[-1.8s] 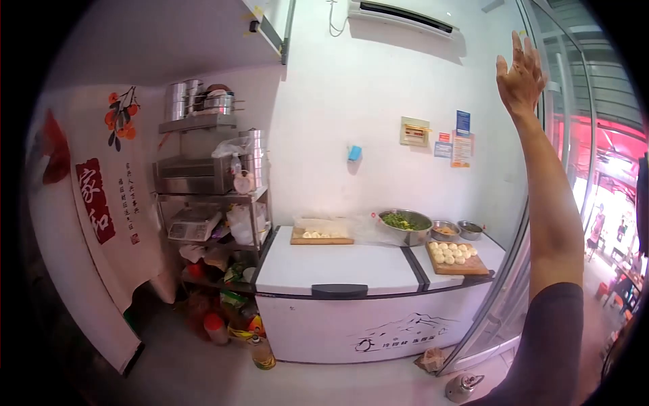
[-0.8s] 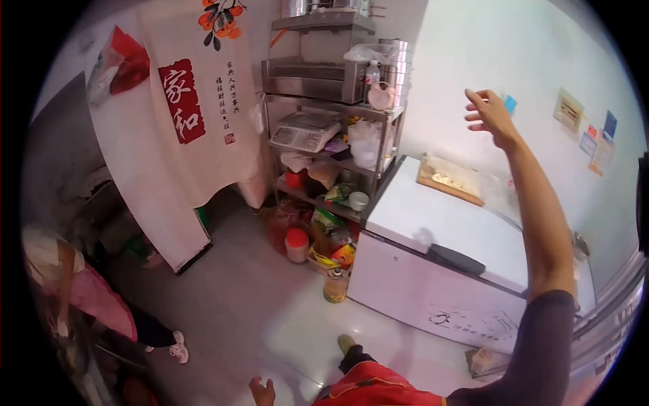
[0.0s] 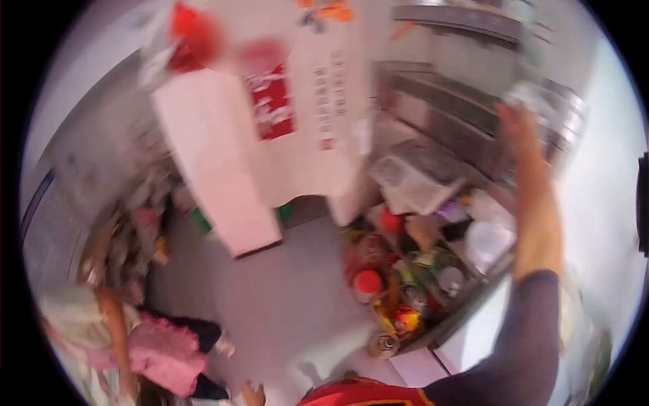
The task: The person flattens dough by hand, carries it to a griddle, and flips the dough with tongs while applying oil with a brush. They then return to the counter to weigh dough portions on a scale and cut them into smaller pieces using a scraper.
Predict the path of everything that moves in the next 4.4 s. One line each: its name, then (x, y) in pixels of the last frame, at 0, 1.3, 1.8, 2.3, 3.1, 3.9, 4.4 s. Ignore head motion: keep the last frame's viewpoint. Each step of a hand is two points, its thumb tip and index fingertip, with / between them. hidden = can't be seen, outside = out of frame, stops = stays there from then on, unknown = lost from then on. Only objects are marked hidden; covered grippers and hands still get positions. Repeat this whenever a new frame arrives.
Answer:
white remote control in clear plastic bag: (527, 99) (147, 382) outside hidden (101, 366) stops
left hand: (261, 386)/(249, 381) (134, 405)/(135, 403) outside outside outside outside unknown
right hand: (509, 99)/(509, 101) (162, 374)/(163, 380) outside outside unknown

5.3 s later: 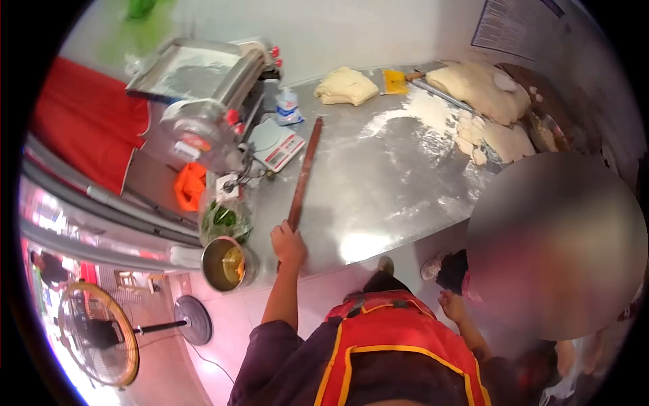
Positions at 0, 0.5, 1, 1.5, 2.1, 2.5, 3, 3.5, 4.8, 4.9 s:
long wooden rolling pin: (301, 188) (302, 177) (284, 190) stops
white digital kitchen scale: (275, 144) (275, 144) (275, 144) (311, 145) (369, 150) (364, 151) (360, 155) (356, 158) (322, 203) (322, 206)
left hand: (297, 233)/(286, 224) (299, 218)/(289, 212) (312, 158)/(307, 159) (346, 155)/(346, 159) (350, 179)/(352, 186) (346, 181)/(345, 187) unknown
right hand: (440, 298)/(441, 292) (432, 204)/(427, 196) (450, 229)/(451, 218) (451, 271)/(456, 261) (476, 262)/(494, 244) (474, 267)/(479, 250) unknown

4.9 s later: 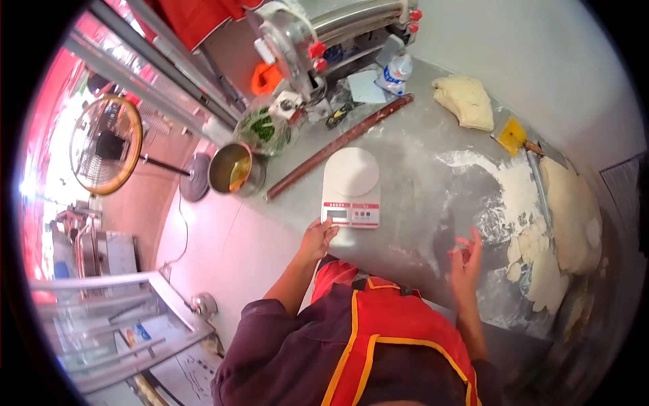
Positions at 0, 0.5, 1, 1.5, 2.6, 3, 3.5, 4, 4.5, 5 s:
yellow dough scraper: (510, 135) (510, 135) (510, 135) (510, 135) (510, 135) (512, 133) (524, 138) (491, 264) (502, 268) (531, 237)
left hand: (328, 217)/(331, 220) (352, 219)/(321, 209) (353, 221)/(319, 209) (359, 254)/(343, 240) (425, 224)/(423, 203) (430, 209)/(425, 187) (430, 208)/(426, 187) (458, 176)/(453, 151) (466, 238)/(482, 222) (472, 149)/(478, 125)
right hand: (457, 249)/(472, 229) (450, 260)/(458, 240) (446, 262)/(453, 243) (444, 262)/(453, 242) (509, 200)/(508, 193) (505, 139)/(522, 146) (526, 145)/(527, 146) (496, 289)/(501, 285) (502, 292)/(507, 290) (539, 251)/(538, 245)

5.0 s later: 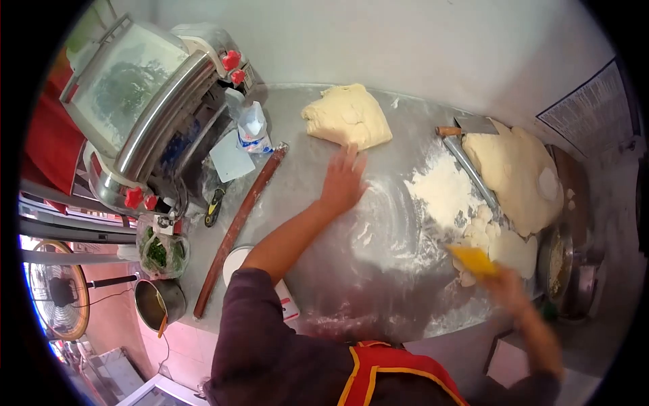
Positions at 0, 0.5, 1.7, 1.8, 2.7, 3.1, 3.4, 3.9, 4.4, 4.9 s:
yellow dough scraper: (472, 260) (397, 97) (424, 139) (423, 141) (393, 170) (329, 149) (407, 208) (437, 282) (450, 307) (451, 314)
elongated piece of dough: hidden hidden (360, 142) (362, 142) (343, 202) (339, 213) (341, 236) (346, 237) (360, 283) (332, 259)
left hand: (368, 187)/(365, 157) (370, 144)/(374, 120) (370, 167)/(370, 145) (364, 161)/(347, 138) (337, 191)/(315, 174) (337, 210)/(310, 196) (343, 243)/(314, 227) (352, 247)/(337, 225) (374, 291)/(357, 279) (331, 250)/(312, 238)
right hand: (484, 279)/(482, 270) (424, 108)/(421, 99) (430, 141)/(435, 115) (426, 144)/(432, 117) (404, 180)/(388, 146) (345, 154)/(324, 136) (419, 226)/(410, 188) (450, 307)/(459, 270) (458, 318)/(466, 289) (460, 325)/(473, 301)

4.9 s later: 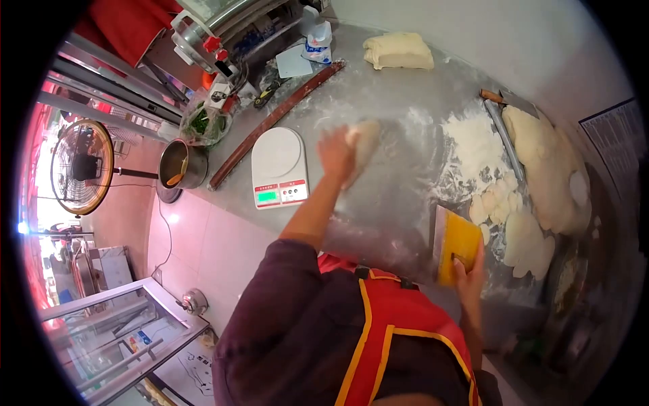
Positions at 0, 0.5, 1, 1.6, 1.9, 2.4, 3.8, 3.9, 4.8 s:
yellow dough scraper: (456, 246) (458, 248) (467, 259) (465, 260) (465, 256) (464, 255) (389, 198) (366, 195) (345, 171)
elongated piece of dough: (357, 150) (390, 169) (390, 161) (400, 161) (401, 168) (376, 167) (359, 183) (359, 183) (372, 173)
left hand: (358, 141)/(345, 126) (406, 178)/(396, 147) (403, 159)/(394, 141) (415, 181)/(413, 148) (411, 190)/(424, 162) (384, 168)/(379, 147) (353, 197)/(343, 165) (346, 198)/(334, 166) (339, 193)/(334, 174)
right hand: (462, 262)/(481, 236) (460, 264)/(485, 239) (466, 275)/(495, 254) (464, 275)/(492, 257) (464, 273)/(492, 253) (464, 272)/(491, 251) (402, 220)/(416, 183) (381, 216)/(391, 176) (356, 190)/(349, 155)

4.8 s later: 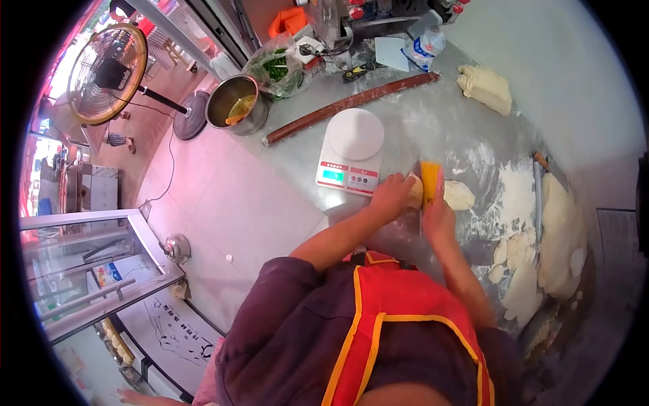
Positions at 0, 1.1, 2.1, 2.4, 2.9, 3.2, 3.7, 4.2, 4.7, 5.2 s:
yellow dough scraper: (430, 183) (484, 241) (438, 219) (426, 206) (425, 205) (425, 207) (464, 234) (478, 254) stops
small dough portion: (413, 192) (361, 132) stops
left hand: (409, 199)/(411, 180) (435, 200)/(436, 173) (421, 196)/(416, 191) (414, 195)/(409, 193) (361, 151)/(358, 138) (363, 106)/(371, 101) (382, 139)/(374, 126) (350, 118)/(347, 109) (348, 134)/(345, 118) (388, 156)/(389, 141)
right hand: (432, 204)/(442, 171) (484, 245)/(511, 226) (442, 237)/(461, 204) (428, 223)/(441, 192) (427, 222)/(440, 189) (429, 222)/(440, 190) (465, 249)/(491, 224) (476, 265)/(497, 242) (475, 264)/(497, 241) (481, 263)/(502, 242)

